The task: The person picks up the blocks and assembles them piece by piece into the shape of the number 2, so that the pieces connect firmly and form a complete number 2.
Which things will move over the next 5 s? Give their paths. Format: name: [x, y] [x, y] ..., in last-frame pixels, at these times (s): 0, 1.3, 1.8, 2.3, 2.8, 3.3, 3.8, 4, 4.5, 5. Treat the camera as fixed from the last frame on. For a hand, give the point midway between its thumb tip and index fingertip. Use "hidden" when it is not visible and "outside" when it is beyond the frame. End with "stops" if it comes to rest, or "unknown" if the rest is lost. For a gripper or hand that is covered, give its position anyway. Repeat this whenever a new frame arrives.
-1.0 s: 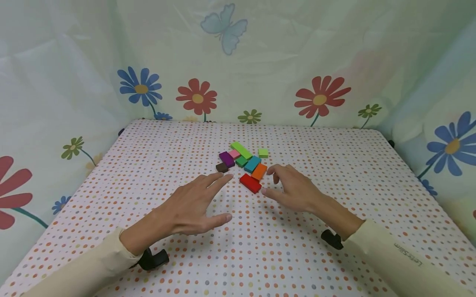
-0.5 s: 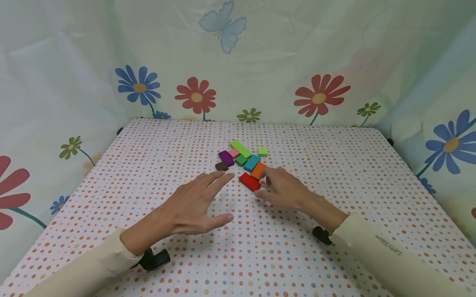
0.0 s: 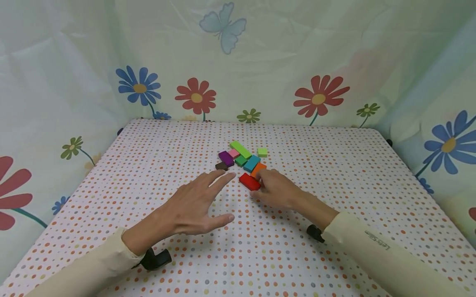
red rectangular block: [250, 181] [249, 182] [249, 181] [249, 179] [253, 190] [257, 204] [259, 216] [259, 219] [261, 222] [261, 223]
right hand: [263, 188] [263, 188] [263, 187] [263, 183] [269, 193] [274, 207] [275, 218] [276, 222] [277, 224] [278, 225]

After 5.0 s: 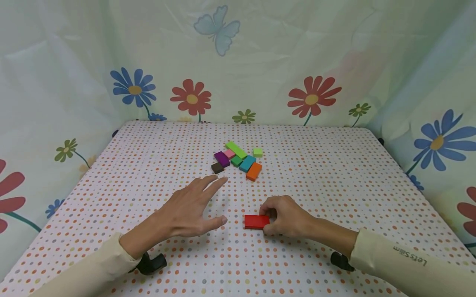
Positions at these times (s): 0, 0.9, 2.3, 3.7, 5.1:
left hand: [237, 198] [240, 195] [243, 163] [248, 148] [244, 143]
right hand: [274, 224] [271, 223] [270, 220] [271, 212] [275, 214]

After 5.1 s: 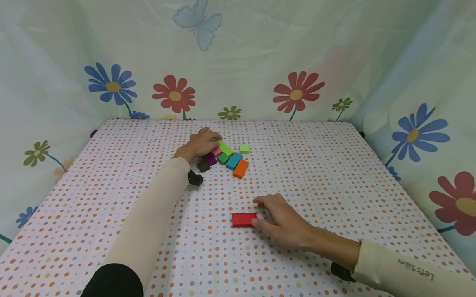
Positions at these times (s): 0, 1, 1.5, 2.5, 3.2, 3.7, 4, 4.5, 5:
long lime green block: [223, 148] [223, 147] [223, 148] [218, 144] [215, 145] [213, 155] [209, 157] [208, 175] [211, 191]
left hand: [230, 141] [228, 143] [227, 144] [221, 142] [216, 145] [214, 155] [210, 158] [209, 175] [212, 189]

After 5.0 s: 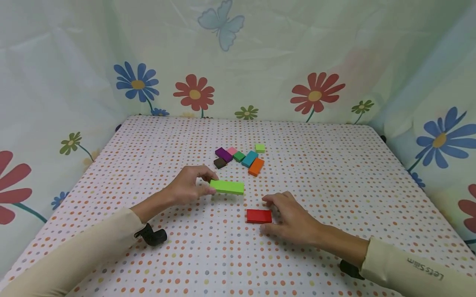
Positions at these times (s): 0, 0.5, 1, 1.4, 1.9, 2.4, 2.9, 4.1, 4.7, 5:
long lime green block: [227, 187] [227, 198] [229, 205] [229, 210] [229, 211] stops
left hand: [227, 186] [227, 197] [230, 204] [229, 207] [230, 211] [230, 212] [231, 215] [234, 212] [236, 206] [237, 205]
right hand: [270, 213] [269, 213] [270, 213] [269, 213] [269, 213] [269, 213] [269, 213] [275, 178] [274, 167] [273, 165]

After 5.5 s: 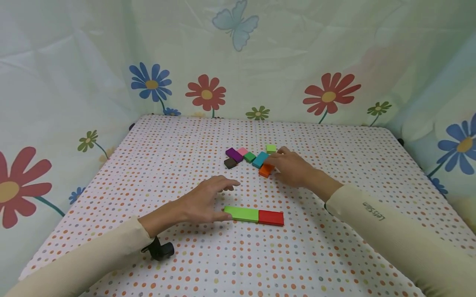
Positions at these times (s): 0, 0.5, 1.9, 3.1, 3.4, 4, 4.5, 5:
orange rectangular block: [266, 169] [267, 169] [267, 170] [260, 179] [254, 184] [249, 188] [245, 193] [241, 197]
right hand: [279, 170] [278, 169] [279, 170] [273, 181] [267, 186] [262, 189] [258, 195] [254, 197]

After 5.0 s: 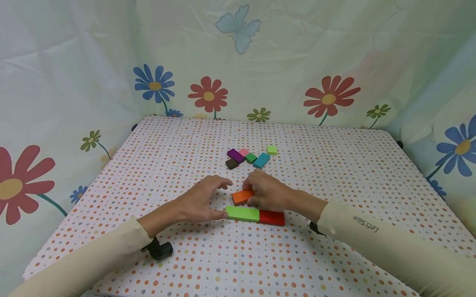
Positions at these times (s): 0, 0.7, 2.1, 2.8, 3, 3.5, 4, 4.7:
left hand: [240, 199] [241, 201] [252, 209] stops
right hand: [255, 197] [254, 199] [264, 181] [274, 161] stops

